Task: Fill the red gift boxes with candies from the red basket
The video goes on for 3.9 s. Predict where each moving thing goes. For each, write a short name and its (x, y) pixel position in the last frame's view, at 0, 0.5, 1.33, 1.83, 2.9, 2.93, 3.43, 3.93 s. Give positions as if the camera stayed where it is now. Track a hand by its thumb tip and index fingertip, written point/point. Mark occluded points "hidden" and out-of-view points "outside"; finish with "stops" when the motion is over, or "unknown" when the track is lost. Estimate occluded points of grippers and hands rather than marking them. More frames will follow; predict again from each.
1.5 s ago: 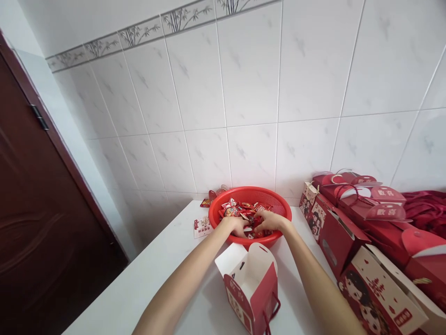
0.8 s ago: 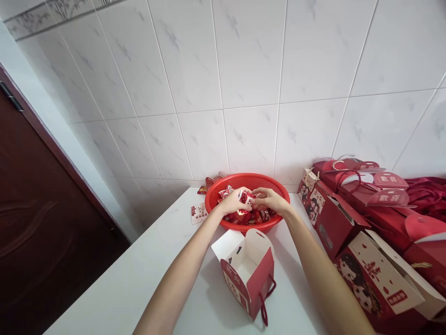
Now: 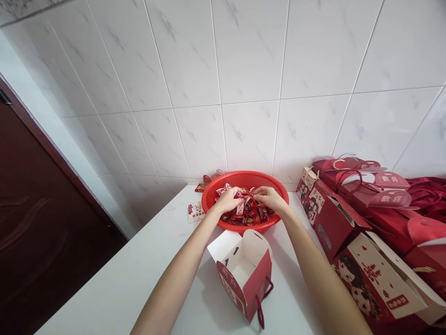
handful of red and white wrapped candies: (244, 196) (233, 194) (233, 190) (241, 191) (267, 185) stops
left hand: (242, 200)/(244, 195) (239, 199)/(240, 198) (239, 194)/(240, 188) (246, 192)/(245, 183) (244, 208)/(245, 209) (244, 206)/(245, 208) (238, 197)/(241, 190) unknown
right hand: (253, 198)/(253, 196) (256, 229)/(249, 227) (251, 217)/(247, 213) (247, 189)/(253, 194) (267, 181)/(269, 181) stops

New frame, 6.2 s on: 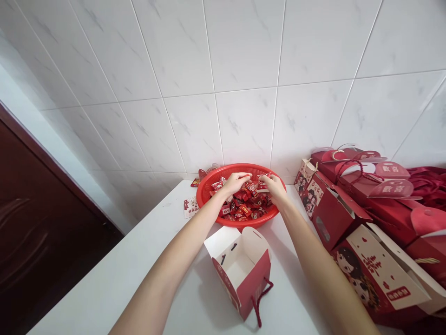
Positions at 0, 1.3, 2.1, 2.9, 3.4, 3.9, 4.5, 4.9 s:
handful of red and white wrapped candies: (265, 182) (268, 176) (265, 177) (265, 176) (267, 175) (273, 172) (273, 172) (269, 167)
left hand: (253, 177)/(254, 179) (249, 203)/(259, 199) (259, 180)/(258, 178) (251, 169)/(251, 174) (238, 203)/(240, 200) (257, 206)/(266, 206) (256, 206)/(260, 207) (241, 188)/(241, 198)
right hand: (257, 178)/(262, 178) (257, 179)/(263, 177) (255, 175)/(258, 174) (254, 178)/(260, 174) (258, 176)/(263, 173) (263, 173)/(270, 172) (263, 173)/(269, 171) (259, 171)/(264, 169)

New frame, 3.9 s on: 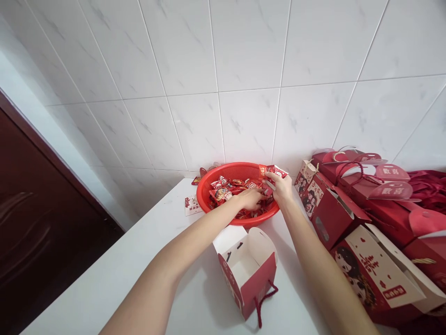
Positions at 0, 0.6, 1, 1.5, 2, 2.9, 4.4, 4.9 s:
red gift box with double-happiness print: (247, 271) (247, 271) (247, 271) (246, 277) (244, 284) (235, 272) (225, 272) (222, 269)
handful of red and white wrapped candies: (274, 172) (274, 172) (271, 166) (248, 209) (241, 285) hidden hidden hidden
left hand: (258, 205)/(267, 205) (256, 205)/(261, 206) (242, 186)/(242, 196) unknown
right hand: (265, 172)/(271, 172) (264, 173)/(270, 171) (260, 170)/(265, 168) (239, 238)/(242, 221) (239, 266)/(234, 245) (246, 247)/(242, 227) (249, 273)/(250, 262) (243, 249)/(239, 230)

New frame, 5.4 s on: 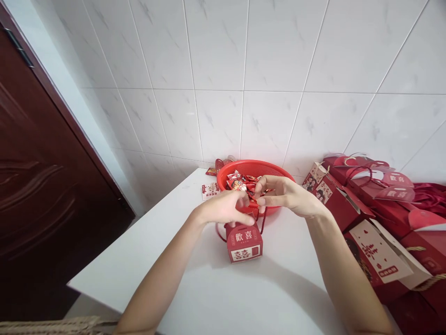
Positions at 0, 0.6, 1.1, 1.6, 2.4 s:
red gift box with double-happiness print: (244, 238) (258, 229) hidden outside (445, 199)
left hand: (253, 225)/(247, 211) (269, 197)/(269, 173) (262, 183)/(255, 165) (265, 209)/(266, 199) (266, 211)/(268, 204)
right hand: (258, 203)/(259, 196) (250, 193)/(248, 188) (358, 87)/(349, 85) outside (416, 170)/(418, 170)

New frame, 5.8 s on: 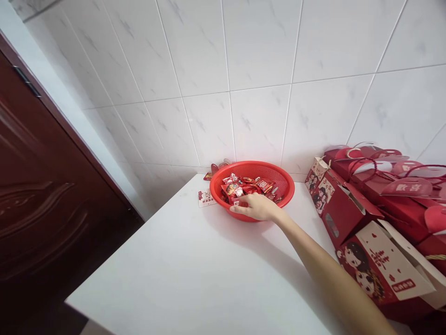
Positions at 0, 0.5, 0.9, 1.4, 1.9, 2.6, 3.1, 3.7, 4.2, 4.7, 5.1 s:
small red gift box with gold lettering: hidden (138, 225) (198, 207) (203, 212) (203, 212) (206, 217) (210, 237) (217, 245) (226, 257) (226, 251) (226, 252)
white and red wedding card: hidden (92, 283) (179, 236) (178, 239) (279, 136) hidden hidden hidden hidden hidden hidden
right hand: (230, 209)/(240, 211) (230, 211)/(240, 211) (230, 208)/(242, 214) (230, 202)/(233, 203) (281, 150)/(280, 159) (238, 191)/(240, 190) (222, 244)/(219, 192) (241, 232)/(234, 237) (246, 230)/(245, 241) (243, 228)/(247, 240) (238, 280)/(234, 235)

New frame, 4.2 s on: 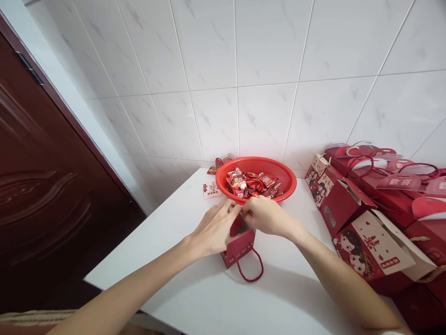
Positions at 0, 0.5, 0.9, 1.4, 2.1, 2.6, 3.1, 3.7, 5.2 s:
small red gift box with gold lettering: (236, 239) (236, 234) (236, 236) (235, 237) (242, 236) stops
few red wrapped candies: hidden hidden hidden hidden hidden hidden (248, 186) (261, 183) (252, 173)
left hand: (241, 231)/(242, 217) (213, 226)/(220, 240) (217, 231)/(240, 207) (225, 236)/(233, 203) (237, 228)/(239, 200) (236, 227)/(237, 202) (236, 226)/(239, 204) (230, 205)/(232, 200) (250, 174)/(250, 171)
right hand: (253, 216)/(253, 225) (250, 214)/(255, 225) (248, 257)/(242, 221) (253, 265)/(240, 211) (256, 206)/(240, 182) (259, 202)/(249, 192) (249, 197)/(244, 191) (253, 184)/(252, 179) (269, 202)/(264, 195)

